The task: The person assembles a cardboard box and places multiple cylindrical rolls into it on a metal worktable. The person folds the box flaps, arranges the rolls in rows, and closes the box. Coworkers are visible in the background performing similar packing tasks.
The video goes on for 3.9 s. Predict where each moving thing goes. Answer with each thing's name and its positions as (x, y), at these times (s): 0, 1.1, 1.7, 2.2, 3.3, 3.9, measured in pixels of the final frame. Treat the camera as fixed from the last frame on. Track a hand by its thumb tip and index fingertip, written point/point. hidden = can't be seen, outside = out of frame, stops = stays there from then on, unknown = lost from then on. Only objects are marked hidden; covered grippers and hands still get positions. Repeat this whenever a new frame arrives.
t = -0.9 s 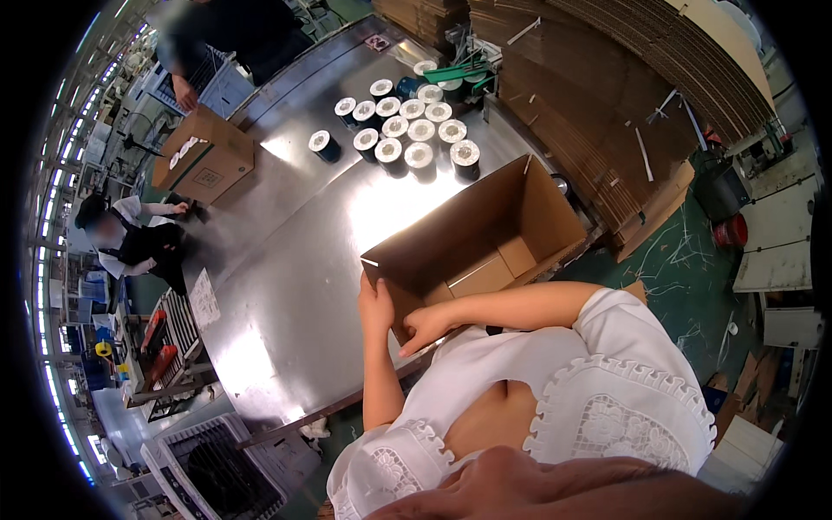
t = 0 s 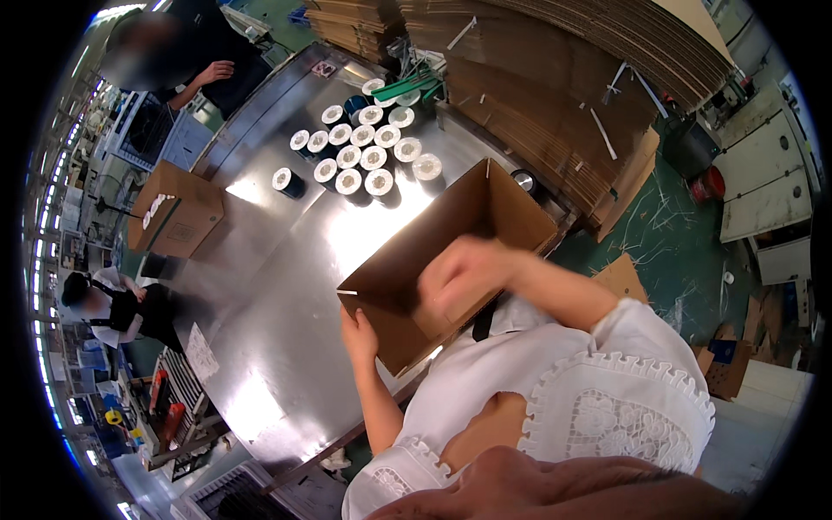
open cardboard box: (449, 264) (449, 264) (451, 261) (449, 264) (416, 199) (416, 199)
blue roll with white ends: (428, 173) (428, 173) (428, 173) (428, 173) (428, 173) (438, 147)
blue roll with white ends: (408, 153) (408, 153) (408, 153) (408, 153) (408, 153) (414, 115)
blue roll with white ends: (381, 187) (381, 187) (381, 187) (381, 187) (381, 180) (347, 161)
blue roll with white ends: (351, 186) (351, 186) (351, 186) (351, 186) (351, 186) (330, 185)
left hand: (357, 310)/(350, 295) (369, 312)/(359, 299) (367, 306)/(359, 295) (381, 326)/(361, 322) (393, 216)/(384, 202) (327, 210)/(323, 203)
right hand: (442, 305)/(446, 310) (500, 213)/(499, 208) (529, 182)/(540, 156) (519, 207)/(526, 180) (456, 165)/(439, 155) (453, 140)/(436, 123)

